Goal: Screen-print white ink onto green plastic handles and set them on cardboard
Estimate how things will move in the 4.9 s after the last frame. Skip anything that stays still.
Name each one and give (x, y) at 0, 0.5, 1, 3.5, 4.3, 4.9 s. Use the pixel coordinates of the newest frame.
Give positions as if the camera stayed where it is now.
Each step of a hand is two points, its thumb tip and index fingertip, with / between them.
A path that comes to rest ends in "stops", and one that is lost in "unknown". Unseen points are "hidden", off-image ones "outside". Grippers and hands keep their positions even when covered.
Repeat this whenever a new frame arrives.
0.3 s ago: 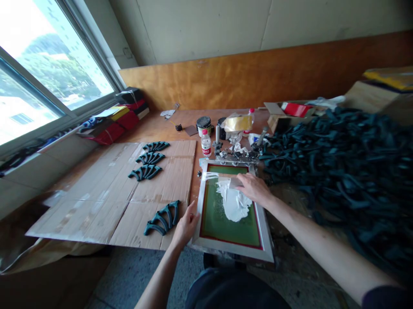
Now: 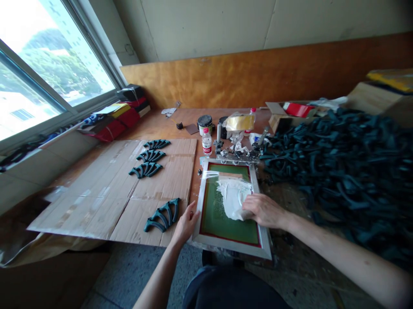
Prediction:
yellow-edged screen printing frame: (230, 206) (232, 206) (251, 145) (291, 158) (242, 157) (231, 208)
small ink squeegee: (246, 212) (230, 177) hidden hidden (249, 142) (229, 181)
green plastic handle: (176, 209) (176, 209) hidden (148, 188) stops
green plastic handle: (169, 214) (169, 214) hidden (143, 186) stops
green plastic handle: (162, 218) (162, 218) hidden (136, 182) (139, 187) (139, 187)
green plastic handle: (154, 225) (154, 225) hidden (129, 184) (133, 188) (133, 188)
green plastic handle: hidden hidden (243, 203) (121, 185) (125, 189) (125, 189)
left hand: (200, 212)/(196, 203) (198, 207)/(195, 198) (184, 142)/(196, 146) (147, 194)/(142, 185) (182, 148)/(198, 157) (200, 208)/(197, 200)
right hand: (247, 210)/(244, 214) (237, 183)/(234, 168) (247, 200)/(252, 201) unknown

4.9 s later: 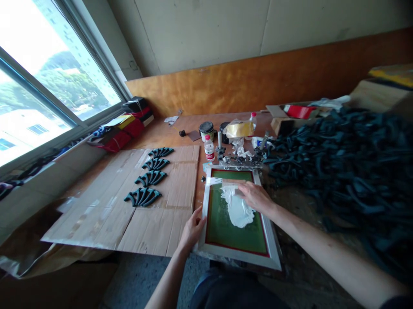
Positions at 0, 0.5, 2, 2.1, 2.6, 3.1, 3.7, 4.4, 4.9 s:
yellow-edged screen printing frame: (237, 215) (237, 213) (235, 151) (235, 151) (248, 168) (235, 212) (235, 211) (253, 149) (253, 149)
small ink squeegee: (231, 189) (244, 221) hidden hidden (245, 153) (231, 191) (247, 220) hidden hidden
green plastic handle: hidden hidden (317, 195) (313, 195) (245, 212) hidden hidden (245, 209) (170, 219)
right hand: (241, 196)/(239, 196) (250, 219)/(244, 221) (317, 197)/(319, 191) (309, 199)/(309, 190) (255, 215)/(244, 208) (244, 197)/(241, 196) (248, 217)/(241, 215) (252, 209)/(255, 211) unknown

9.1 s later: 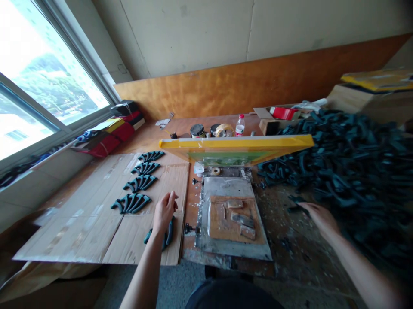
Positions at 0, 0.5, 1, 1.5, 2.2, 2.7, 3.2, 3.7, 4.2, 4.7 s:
yellow-edged screen printing frame: (232, 150) (234, 155) (226, 213) (225, 213) (236, 183) (238, 150) (238, 150) (238, 150) (226, 213) (227, 213)
small ink squeegee: hidden hidden (226, 186) (229, 211) (227, 158) hidden hidden hidden (226, 185) (225, 210)
green plastic handle: (299, 202) (233, 212) hidden hidden (234, 212) (211, 227) (145, 247) (146, 245) stops
green plastic handle: hidden hidden hidden hidden hidden hidden (296, 208) (233, 211) hidden hidden
left hand: (174, 192)/(177, 199) (168, 153)/(181, 166) (194, 221)/(192, 211) (194, 221)/(193, 213) (169, 170)/(185, 173) (217, 223)/(227, 232) (151, 243)/(156, 253) (167, 154)/(184, 152) (194, 218)/(190, 207) (194, 218)/(192, 210)
right hand: (299, 201)/(297, 204) (239, 218)/(227, 212) (235, 189)/(231, 177) (240, 215)/(235, 219) unknown

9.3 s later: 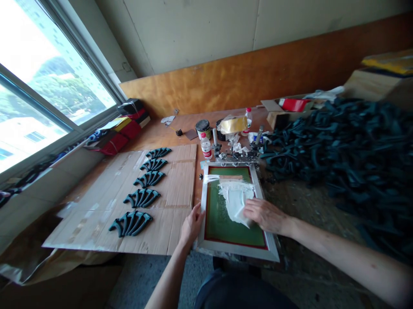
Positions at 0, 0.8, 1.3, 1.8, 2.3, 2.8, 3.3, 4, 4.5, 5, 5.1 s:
yellow-edged screen printing frame: (236, 208) (240, 203) (241, 143) (241, 143) (241, 143) (242, 200) (235, 207) (236, 210) (246, 145) (218, 148) (218, 148)
small ink squeegee: (245, 215) (235, 164) (235, 164) (235, 164) (235, 164) (235, 164) (235, 201) (235, 176) hidden hidden hidden
green plastic handle: hidden hidden (232, 203) (207, 209) (183, 215) stops
green plastic handle: hidden hidden hidden hidden (273, 205) hidden hidden hidden (243, 205) (180, 208) (180, 209)
left hand: (202, 211)/(201, 204) (190, 187)/(197, 189) (228, 205)/(235, 213) unknown
right hand: (249, 211)/(248, 217) (253, 161)/(251, 154) (241, 207)/(241, 206) unknown

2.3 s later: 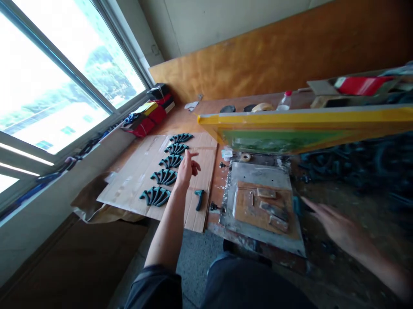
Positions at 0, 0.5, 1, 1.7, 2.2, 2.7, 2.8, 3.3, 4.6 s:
yellow-edged screen printing frame: (284, 133) (268, 193) (254, 200) (256, 203) (279, 135) (243, 137) (243, 137) (243, 137) (253, 202)
small ink squeegee: (264, 155) (264, 155) (258, 193) (262, 167) hidden hidden hidden hidden (263, 210)
green plastic handle: (303, 206) hidden hidden hidden (265, 200) (198, 191) (198, 192) (195, 200) (195, 200)
green plastic handle: hidden hidden hidden hidden hidden hidden outside (278, 199) hidden
left hand: (188, 153)/(198, 155) (204, 172)/(215, 176) (220, 200)/(218, 192) (219, 194)/(216, 186) (207, 140)/(217, 142) (205, 192)/(206, 201) unknown

